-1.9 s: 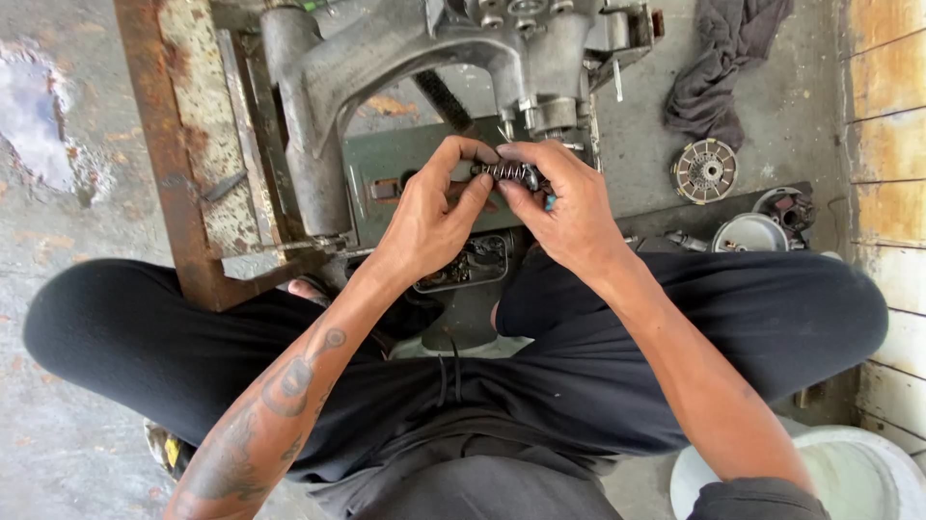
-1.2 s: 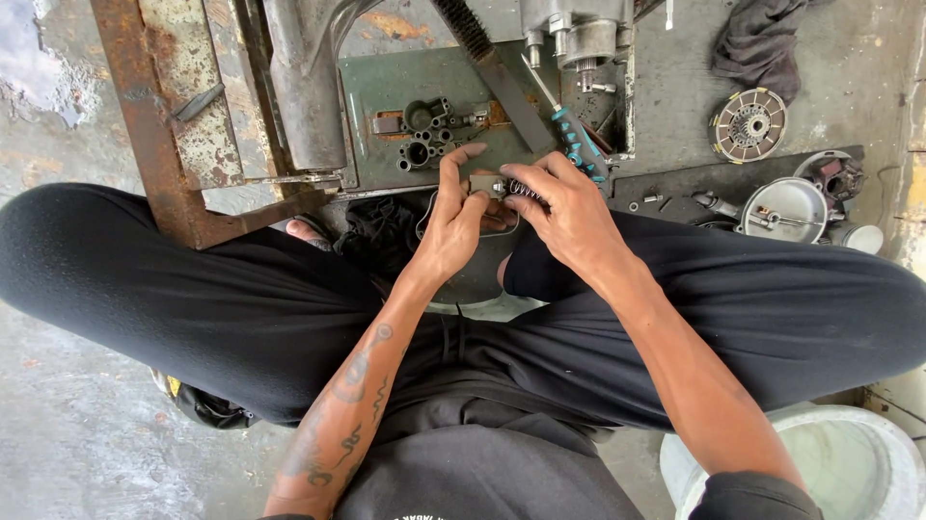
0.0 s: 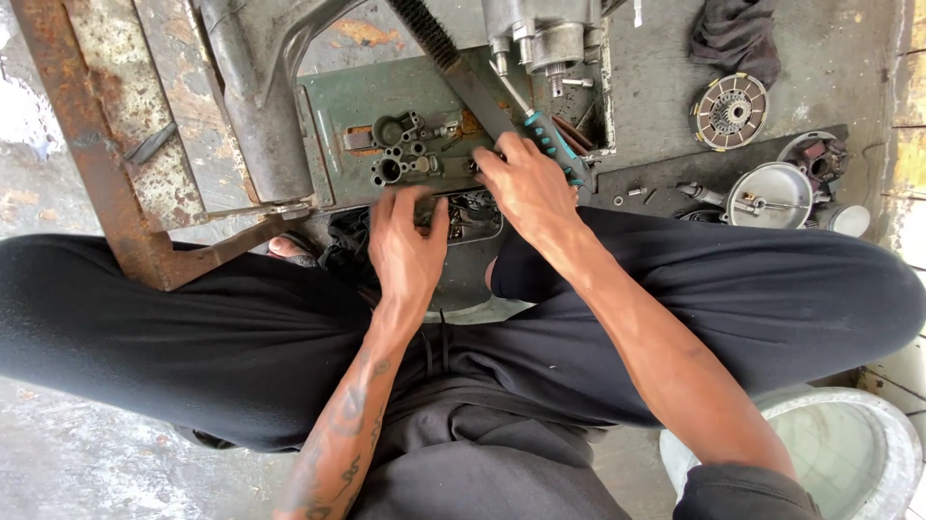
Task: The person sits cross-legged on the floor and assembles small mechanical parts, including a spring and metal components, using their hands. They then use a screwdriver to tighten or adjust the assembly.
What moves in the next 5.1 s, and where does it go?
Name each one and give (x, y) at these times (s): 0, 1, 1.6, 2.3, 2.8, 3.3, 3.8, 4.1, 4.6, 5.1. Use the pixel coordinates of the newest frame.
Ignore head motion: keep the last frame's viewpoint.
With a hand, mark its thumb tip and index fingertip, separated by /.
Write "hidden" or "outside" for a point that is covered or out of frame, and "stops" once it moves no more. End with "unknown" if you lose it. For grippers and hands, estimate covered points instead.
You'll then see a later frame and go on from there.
steel coil spring: (475, 165) (470, 173) (470, 176) (467, 178) (458, 181) (468, 182) (480, 181) stops
teal-handled screwdriver: (541, 131) (541, 131) (541, 131) (541, 131) (541, 131) (541, 131) (541, 131) (541, 131) (530, 148) (530, 133)
left hand: (443, 205)/(425, 192) (412, 176)/(409, 158) (421, 184)/(419, 165) (422, 188)/(421, 169) (425, 192)/(426, 172) (429, 194)/(428, 173) (463, 195)/(464, 181) stops
right hand: (482, 179)/(479, 156) (474, 189)/(476, 166) (474, 192)/(474, 168) (470, 196)/(475, 175) (471, 194)/(472, 174) (478, 202)/(478, 169) (485, 201)/(483, 165) (492, 201)/(490, 167) (487, 200)/(487, 167) (484, 206)/(487, 171)

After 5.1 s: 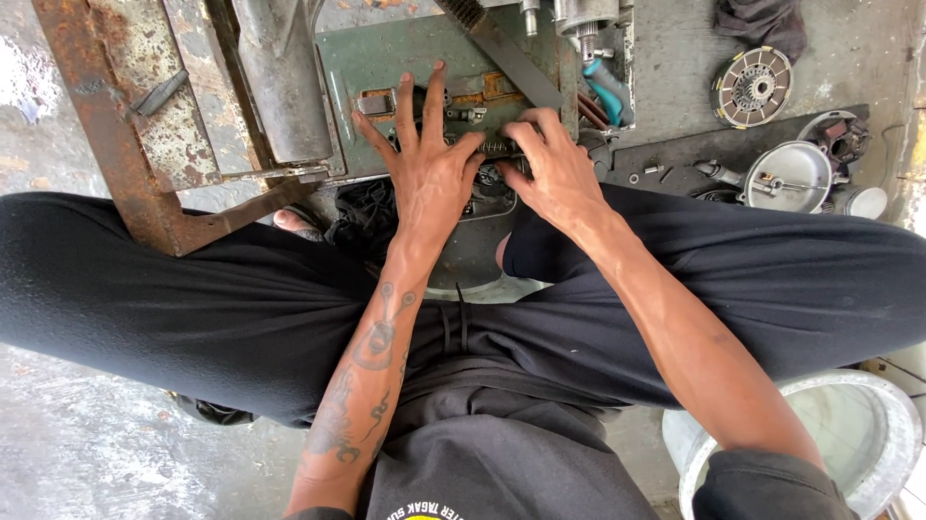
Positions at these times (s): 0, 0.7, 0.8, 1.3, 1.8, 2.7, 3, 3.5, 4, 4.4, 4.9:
steel coil spring: (495, 146) (490, 151) (490, 151) (486, 152) (487, 151) (480, 152) stops
left hand: (479, 158)/(479, 144) (478, 161)/(472, 146) (479, 164)/(472, 145) (471, 155)/(468, 145) (468, 160)/(466, 151) (462, 163)/(459, 147) (459, 161)/(458, 150) (461, 159)/(461, 147) (462, 158)/(461, 148) (462, 159)/(462, 144) (470, 164)/(471, 144)
right hand: (503, 174)/(508, 135) (504, 166)/(509, 140) (503, 164)/(510, 140) (499, 167)/(505, 145) (498, 167)/(504, 143) (495, 166)/(502, 144) (495, 171)/(501, 145) (491, 167)/(496, 144) (489, 163)/(493, 140) stops

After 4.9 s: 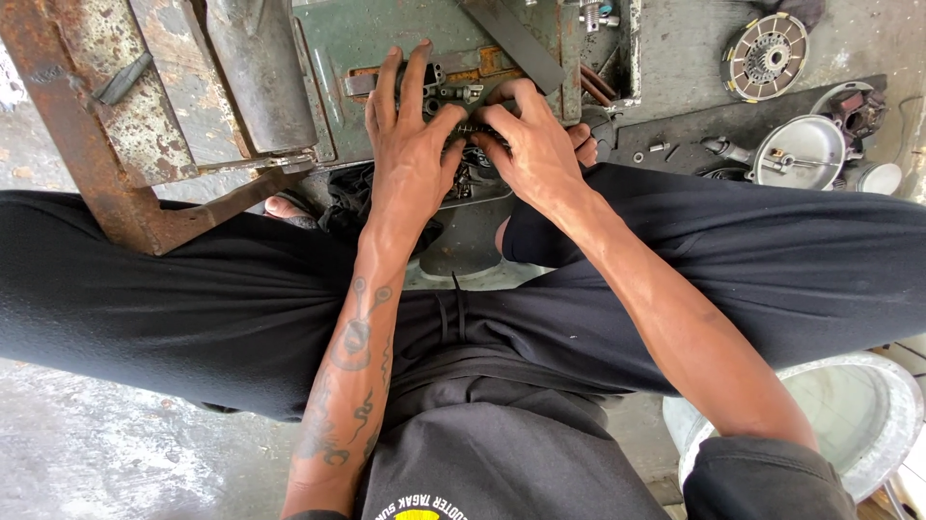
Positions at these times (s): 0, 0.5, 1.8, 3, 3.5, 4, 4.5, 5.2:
right hand: (478, 142)/(481, 119) (485, 161)/(489, 106) (490, 156)/(492, 112) (486, 157)/(494, 114) (485, 158)/(495, 115) (481, 155)/(495, 116) (484, 153)/(498, 116) (490, 151)/(503, 114)

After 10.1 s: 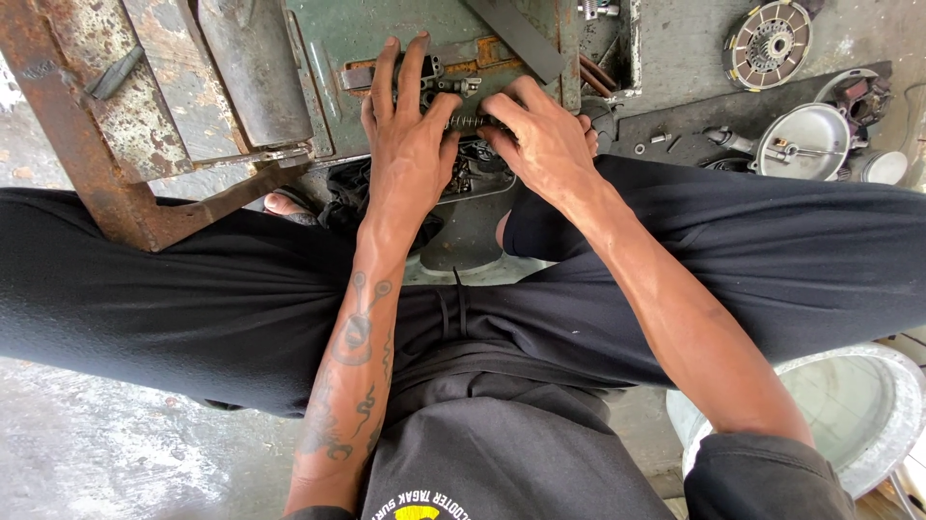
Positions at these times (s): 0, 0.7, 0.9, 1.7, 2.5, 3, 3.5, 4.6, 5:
left hand: (455, 135)/(454, 112) (456, 133)/(454, 119) (454, 133)/(450, 119) (456, 132)/(450, 120) (458, 129)/(451, 118) (457, 132)/(451, 118) (454, 131)/(450, 118) (429, 133)/(440, 107) (440, 136)/(444, 106)
right hand: (486, 137)/(486, 110) (485, 145)/(488, 105) (484, 143)/(492, 92) (475, 148)/(494, 113) (479, 146)/(487, 104) (487, 145)/(479, 106) (490, 145)/(481, 105) (466, 142)/(472, 118) (464, 143)/(471, 117)

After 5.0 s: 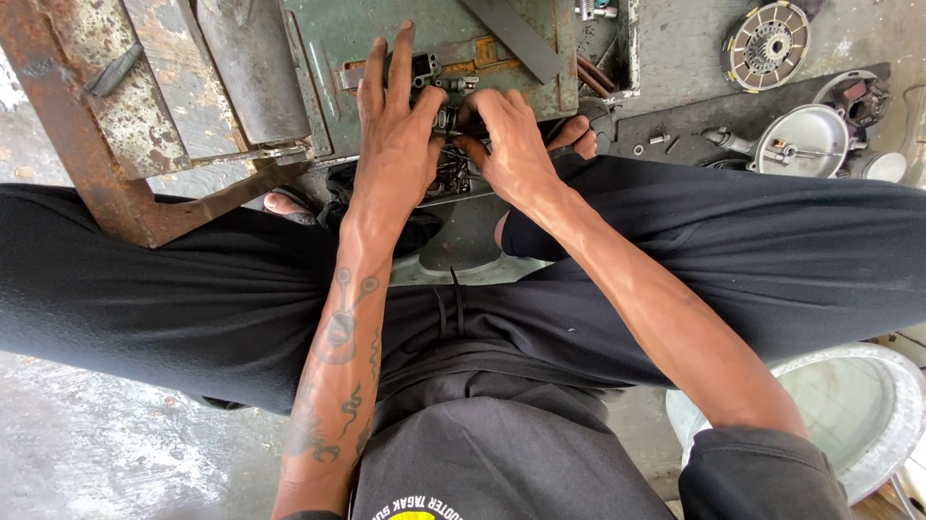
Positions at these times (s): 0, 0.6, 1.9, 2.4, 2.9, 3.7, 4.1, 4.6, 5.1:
steel coil spring: (457, 120) (459, 121) (458, 123) (454, 122) (457, 123) (471, 117) (468, 119) (479, 145) (483, 138)
left hand: (437, 137)/(441, 107) (446, 140)/(452, 105) (440, 137)/(445, 108) (445, 140)/(443, 110) (445, 140)/(449, 106) (456, 117)/(434, 104) (446, 123)/(435, 106) stops
right hand: (461, 144)/(468, 118) (467, 144)/(472, 107) (463, 147)/(468, 107) (456, 135)/(463, 111) (452, 132)/(455, 109) (462, 131)/(471, 94) (462, 135)/(466, 100) (465, 144)/(465, 115) (465, 129)/(463, 116)

